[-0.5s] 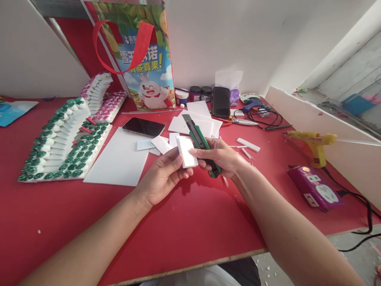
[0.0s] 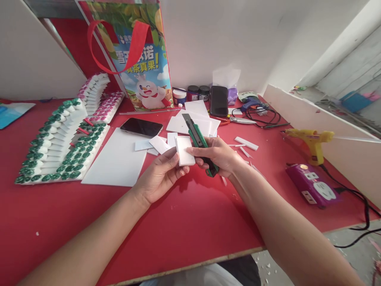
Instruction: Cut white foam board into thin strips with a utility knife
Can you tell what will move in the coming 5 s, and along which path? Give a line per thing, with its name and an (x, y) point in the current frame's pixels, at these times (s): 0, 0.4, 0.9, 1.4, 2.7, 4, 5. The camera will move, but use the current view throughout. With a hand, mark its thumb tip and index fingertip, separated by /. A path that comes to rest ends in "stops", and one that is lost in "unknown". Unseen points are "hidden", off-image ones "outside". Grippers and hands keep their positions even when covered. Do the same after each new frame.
green and black utility knife: (199, 143) (198, 142) (199, 142) (200, 145) (191, 156) (207, 155) (209, 155)
small stack of white foam board rectangles: (185, 151) (185, 155) (186, 159) (191, 162) (186, 175) (197, 172) (199, 173)
left hand: (184, 154)/(188, 149) (187, 156)/(190, 151) (191, 161)/(188, 154) (190, 164)/(181, 150) (182, 170)/(188, 169) (186, 174)/(194, 172) (196, 180)/(197, 171)
right hand: (185, 149)/(198, 151) (186, 157)/(197, 157) (186, 156)/(200, 154) (189, 159)/(204, 158) (191, 172)/(201, 167) (203, 169)/(214, 171) (205, 171)/(214, 170)

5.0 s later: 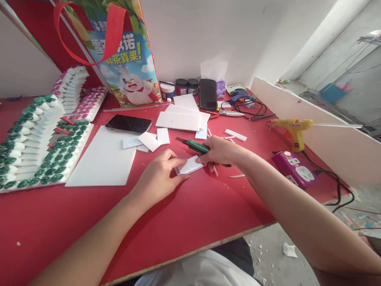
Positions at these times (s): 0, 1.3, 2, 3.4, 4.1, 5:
green and black utility knife: (200, 148) (202, 123) (191, 131) stops
small stack of white foam board rectangles: (190, 165) (169, 148) (177, 148) (178, 153) (176, 149) (175, 150)
left hand: (188, 173)/(189, 164) (156, 138)/(163, 139) (167, 144)/(172, 140) (172, 145)/(172, 140) (169, 145)/(169, 133) (170, 148)/(168, 136)
right hand: (197, 163)/(206, 161) (188, 130)/(196, 130) (181, 143)/(185, 144) (177, 144)/(184, 147) (176, 141)/(183, 139) (176, 144)/(184, 139)

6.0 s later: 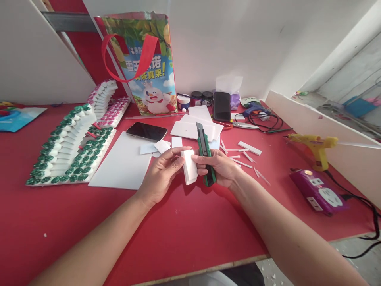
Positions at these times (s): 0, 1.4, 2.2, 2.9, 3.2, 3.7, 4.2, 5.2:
left hand: (185, 156)/(189, 149) (188, 159)/(184, 147) (189, 159)/(182, 146) (187, 157)/(183, 146) (187, 157)/(182, 146) (190, 160)/(185, 145) (195, 168)/(186, 146) (185, 161)/(186, 153)
right hand: (192, 157)/(199, 159) (191, 160)/(198, 160) (184, 169)/(194, 159) (193, 159)/(196, 161) (193, 158)/(197, 160) (191, 158)/(200, 161) (194, 157)/(200, 161) (194, 165)/(205, 165)

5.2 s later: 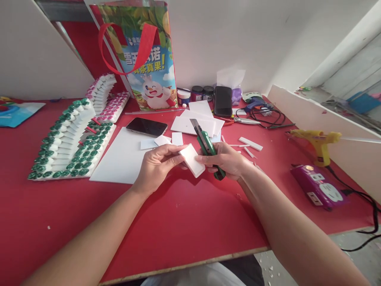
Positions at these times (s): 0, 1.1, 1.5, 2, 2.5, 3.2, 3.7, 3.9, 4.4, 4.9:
green and black utility knife: (207, 148) (205, 146) (203, 147) (198, 151) (215, 157) (203, 164) (204, 167) (205, 168) (214, 183) (226, 195)
small stack of white foam board rectangles: (192, 160) (194, 172) stops
left hand: (185, 156)/(186, 148) (193, 161)/(186, 156) (191, 163)/(191, 163) (195, 171)/(198, 175) (195, 173)/(198, 177) (200, 184)/(198, 176) stops
right hand: (194, 160)/(205, 160) (193, 162)/(199, 159) (194, 163)/(200, 161) (195, 164)/(201, 161) (217, 167)/(217, 169) (215, 176)/(209, 171) unknown

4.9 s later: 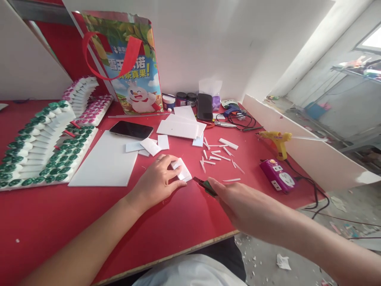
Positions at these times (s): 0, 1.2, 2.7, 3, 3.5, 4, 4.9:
green and black utility knife: (208, 187) (186, 153) (209, 146) (188, 148) (194, 149) (210, 135) (194, 144)
small stack of white foam board rectangles: (182, 170) (181, 160) (180, 160) (181, 160) (184, 158) (187, 160) (178, 153)
left hand: (186, 179)/(184, 173) (183, 167)/(183, 163) (182, 168)/(182, 162) (182, 167)/(184, 163) (183, 168)/(188, 153) (184, 170)/(191, 150) (176, 154)/(172, 141)
right hand: (230, 205)/(211, 188) (197, 162)/(190, 160) (208, 157)/(213, 160) (187, 160)/(191, 158) (187, 153)/(193, 154) (204, 146)/(208, 144) (183, 150)/(193, 153)

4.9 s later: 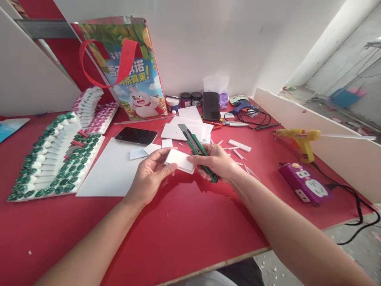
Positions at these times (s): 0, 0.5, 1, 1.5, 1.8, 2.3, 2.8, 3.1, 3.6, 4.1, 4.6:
green and black utility knife: (198, 151) (198, 153) (203, 137) (202, 145) (201, 144) (201, 143) (201, 144) (201, 144) (201, 145) (200, 154) (197, 157)
small stack of white foam board rectangles: (180, 161) (178, 159) (176, 158) (181, 156) (181, 156) (181, 157) (181, 157) (181, 157) (181, 158) (184, 167) (186, 172)
left hand: (178, 163)/(174, 148) (174, 158)/(171, 149) (171, 156)/(171, 144) (170, 155)/(179, 152) (168, 160)/(173, 151) (168, 159)/(175, 148) (171, 158)/(176, 146) (171, 158)/(176, 147) (170, 158)/(176, 154) (179, 170)/(180, 163) (184, 178)/(186, 177)
right hand: (186, 159)/(197, 160) (193, 156)/(191, 152) (190, 153)/(193, 152) (188, 154)/(199, 154) (187, 155)/(197, 154) (188, 157)/(199, 155) (188, 156)/(199, 154) (188, 156)/(198, 155) (188, 156)/(198, 156) (188, 165)/(205, 166) (184, 170)/(203, 169)

